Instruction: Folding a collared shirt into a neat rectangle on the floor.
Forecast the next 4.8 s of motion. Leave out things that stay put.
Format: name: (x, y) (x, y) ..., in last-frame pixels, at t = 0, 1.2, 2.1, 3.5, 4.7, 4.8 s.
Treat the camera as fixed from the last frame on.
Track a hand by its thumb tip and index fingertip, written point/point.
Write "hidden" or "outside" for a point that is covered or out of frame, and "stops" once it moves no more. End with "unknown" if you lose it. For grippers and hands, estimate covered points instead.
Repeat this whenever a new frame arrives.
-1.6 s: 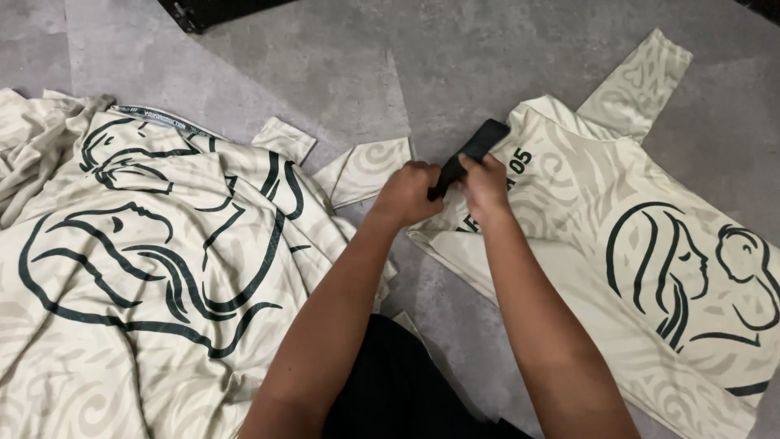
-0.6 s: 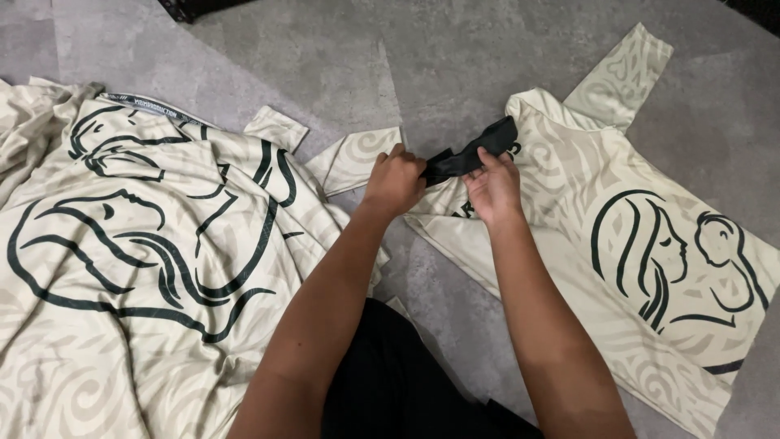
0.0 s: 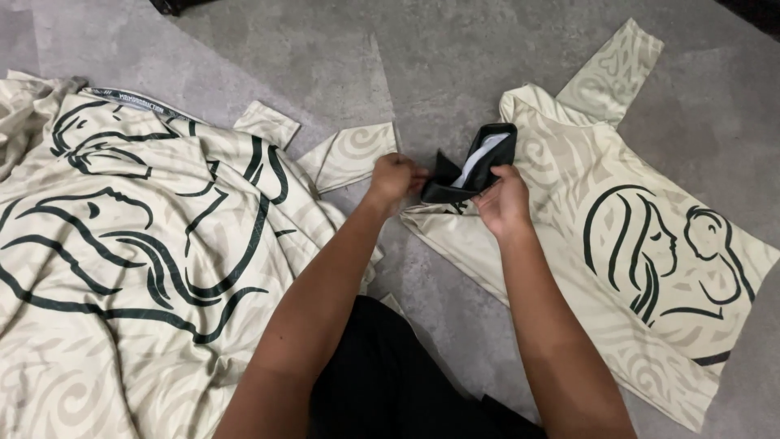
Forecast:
cream patterned long-sleeve shirt with dark collar: (586, 221) (588, 224) (610, 263) (589, 301) (610, 312) (612, 313)
left hand: (412, 164)/(415, 162) (424, 175)/(418, 184) (426, 191)/(415, 167) (447, 298)/(439, 276) (605, 129)/(598, 96) (586, 109)/(580, 75)
right hand: (493, 161)/(498, 163) (506, 182)/(515, 168) (702, 398)/(705, 390) outside outside outside

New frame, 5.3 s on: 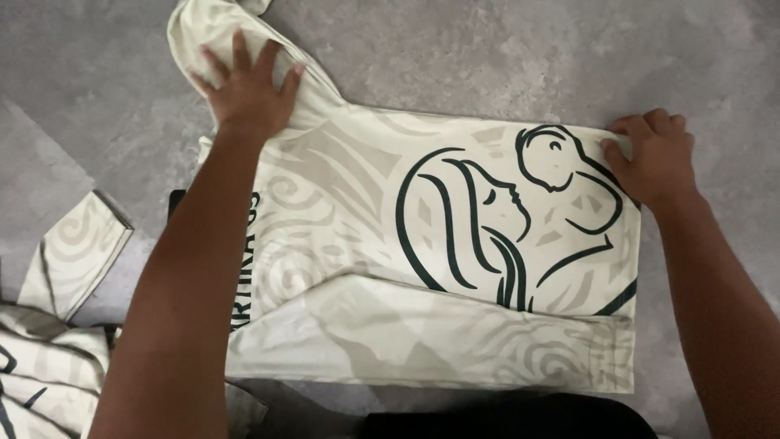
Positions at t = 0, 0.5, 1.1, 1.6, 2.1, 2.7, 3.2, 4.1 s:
cream patterned long-sleeve shirt with dark collar: (420, 241) (416, 237) (412, 284) (390, 297) (374, 360) outside (385, 306) (374, 312)
left hand: (300, 69)/(275, 41) (275, 75)/(267, 68) (255, 212)/(265, 194) (260, 227)/(235, 213) (280, 234)/(254, 205) (279, 333)/(290, 323) (292, 228)/(285, 220) (229, 237)/(224, 237)
right hand: (611, 149)/(621, 130) (623, 160)/(623, 146) (598, 244)/(592, 232) (556, 249)/(564, 234) (385, 293)/(377, 274) (329, 294)/(314, 275) (441, 296)/(442, 280) (547, 229)/(562, 222)

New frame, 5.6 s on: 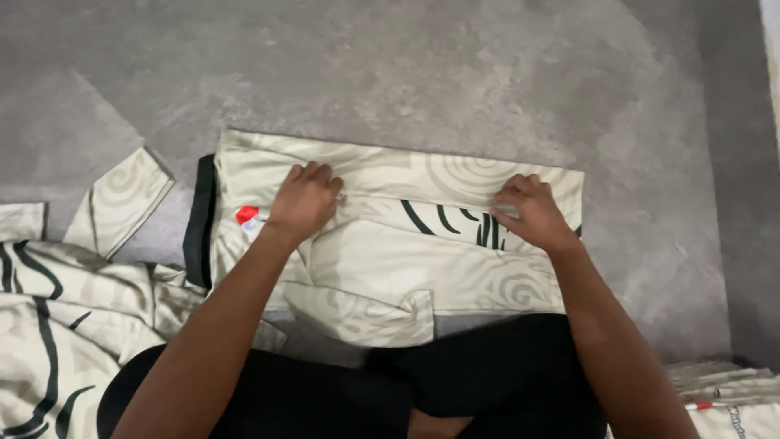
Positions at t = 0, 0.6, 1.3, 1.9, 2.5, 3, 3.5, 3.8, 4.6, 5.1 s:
cream patterned long-sleeve shirt with dark collar: (392, 232) (400, 232) (397, 236) (397, 236) (397, 236) (397, 236) (397, 236) (404, 270) (402, 262) (406, 269)
left hand: (332, 200)/(334, 185) (292, 169)/(259, 143) (314, 201)/(277, 149) (288, 161)/(257, 133) (278, 170)/(256, 138) (282, 170)/(260, 139) (295, 223)/(290, 205) (294, 273)/(287, 253) (272, 253)/(277, 238) (291, 219)/(280, 205)
right hand: (493, 214)/(496, 206) (455, 208)/(455, 177) (443, 204)/(441, 171) (480, 179)/(492, 150) (336, 200)/(328, 166) (536, 203)/(545, 169) (440, 286)/(435, 250) (419, 335)/(419, 314) (509, 258)/(512, 251) (548, 221)/(549, 220)

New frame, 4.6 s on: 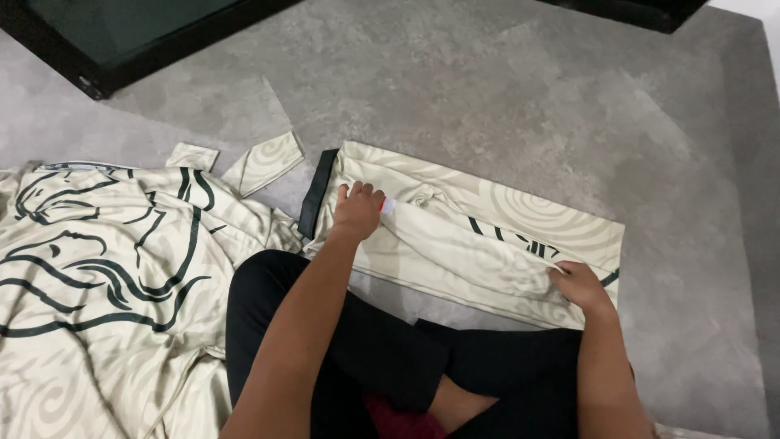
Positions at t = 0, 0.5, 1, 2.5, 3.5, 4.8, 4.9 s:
cream patterned long-sleeve shirt with dark collar: (463, 241) (470, 238) (467, 226) (465, 226) (462, 215) stops
left hand: (369, 210)/(375, 202) (392, 189)/(387, 177) (363, 151)/(364, 155) (360, 149)/(363, 146) (416, 172)/(405, 147) (416, 168)/(394, 142) (413, 166)/(394, 140)
right hand: (546, 271)/(548, 271) (585, 233)/(585, 236) (600, 234)/(593, 225) (601, 228)/(599, 221) (510, 214)/(521, 191) (584, 211)/(606, 198) (599, 209)/(618, 199)

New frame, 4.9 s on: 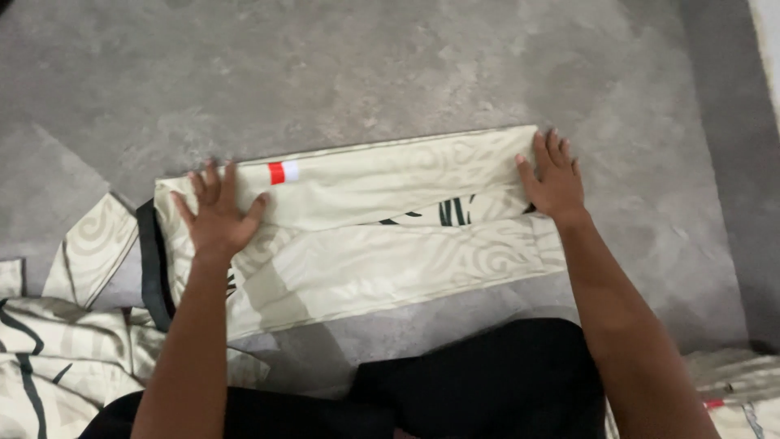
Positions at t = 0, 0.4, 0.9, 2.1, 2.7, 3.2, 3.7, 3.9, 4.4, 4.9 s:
cream patterned long-sleeve shirt with dark collar: (353, 229) (353, 229) (362, 227) (321, 232) (318, 233) (316, 222) stops
left hand: (266, 196)/(229, 164) (403, 193)/(410, 163) (511, 145)/(536, 137) (377, 166)/(386, 163) (369, 181)/(377, 165) (442, 169)/(446, 141) (447, 168)/(453, 141) (434, 138)/(423, 117) (421, 160)/(408, 134) (441, 154)/(438, 127)
right hand: (518, 161)/(538, 134) (546, 225)/(574, 212) (527, 236)/(556, 232) (403, 260)/(406, 253) (388, 265)/(410, 256) (423, 207)/(440, 178) (421, 205)/(443, 178) (428, 200)/(450, 176) (420, 209)/(430, 175) (414, 205)/(429, 175)

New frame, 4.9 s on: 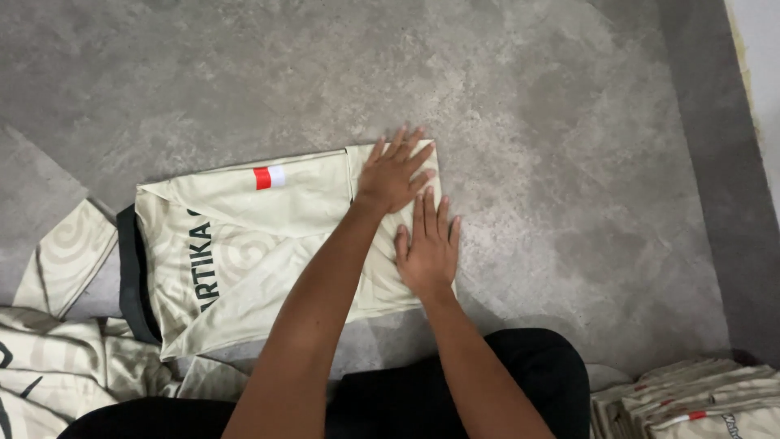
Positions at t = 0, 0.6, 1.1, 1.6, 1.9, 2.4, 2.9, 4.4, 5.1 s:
left hand: (431, 176)/(430, 148) (412, 174)/(411, 146) (400, 214)/(391, 181) (400, 215)/(391, 184) (402, 216)/(392, 184) (398, 221)/(391, 185) (397, 216)/(385, 180) stops
right hand: (402, 228)/(419, 197) (402, 230)/(419, 197) (406, 234)/(423, 202) (422, 242)/(442, 210) (441, 225)/(464, 201) (389, 200)/(396, 167) (398, 191)/(406, 157) (432, 199)/(443, 174) (395, 222)/(412, 185)

